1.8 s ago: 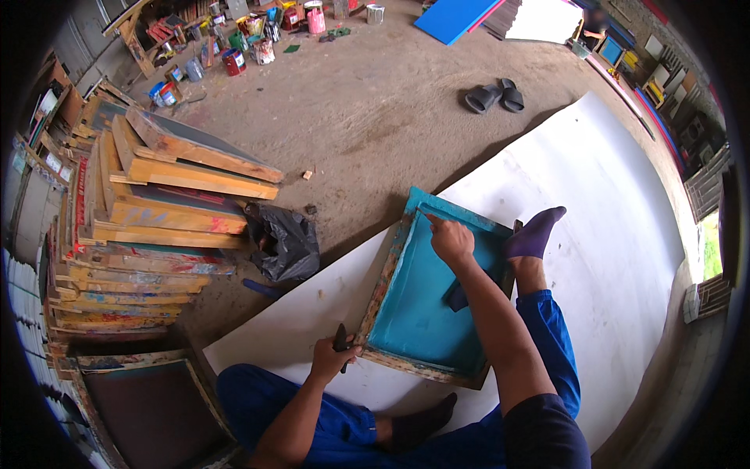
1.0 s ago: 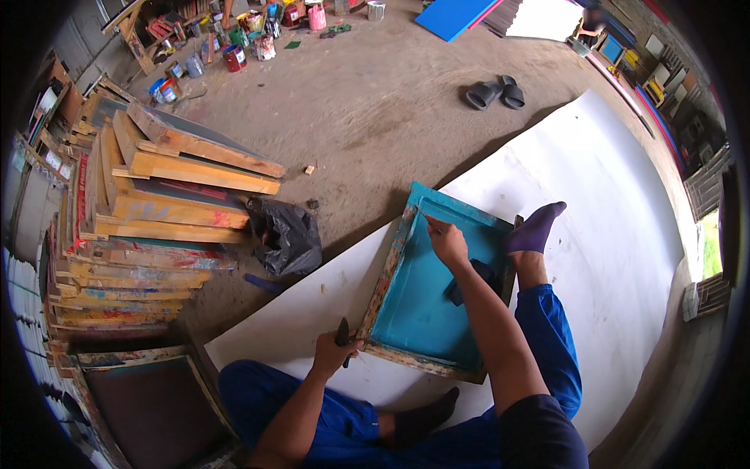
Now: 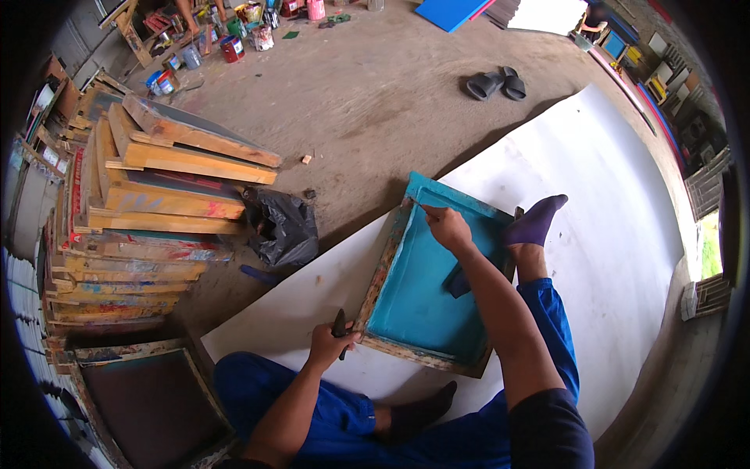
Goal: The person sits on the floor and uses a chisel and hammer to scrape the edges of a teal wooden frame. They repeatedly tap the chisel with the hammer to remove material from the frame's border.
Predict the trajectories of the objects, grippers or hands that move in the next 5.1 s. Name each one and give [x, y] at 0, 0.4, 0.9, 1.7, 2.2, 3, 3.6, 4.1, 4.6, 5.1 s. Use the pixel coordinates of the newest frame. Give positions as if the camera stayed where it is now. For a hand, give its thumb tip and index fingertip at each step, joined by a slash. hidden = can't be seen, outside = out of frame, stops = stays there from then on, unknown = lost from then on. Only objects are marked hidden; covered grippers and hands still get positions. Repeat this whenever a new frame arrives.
thin metal chisel: [417, 204] [419, 218] [417, 215] [419, 216] [418, 215] [416, 219] [412, 223] stops
right hand: [429, 217]/[425, 201] [429, 232]/[426, 220] [427, 232]/[422, 218] [425, 228]/[423, 215] [428, 231]/[424, 218] [424, 229]/[421, 220] [422, 241]/[417, 229] stops

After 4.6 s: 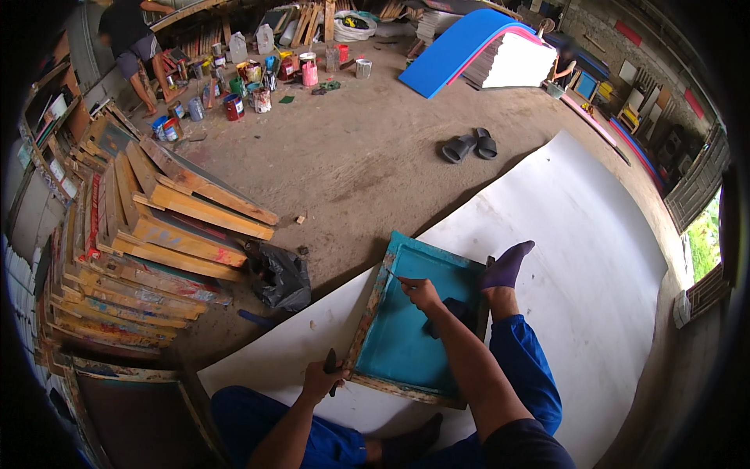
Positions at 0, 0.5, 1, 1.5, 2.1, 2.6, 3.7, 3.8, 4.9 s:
thin metal chisel: [397, 278] [393, 277] [393, 283] [395, 286] [396, 288] [384, 289] [393, 297] [393, 297] [390, 291]
right hand: [403, 287]/[400, 278] [402, 289]/[398, 281] [403, 299]/[398, 288] [401, 296]/[398, 286] [404, 301]/[402, 290] [387, 294]/[384, 286] [404, 313]/[399, 300] [405, 313]/[399, 300] [403, 306]/[395, 293]

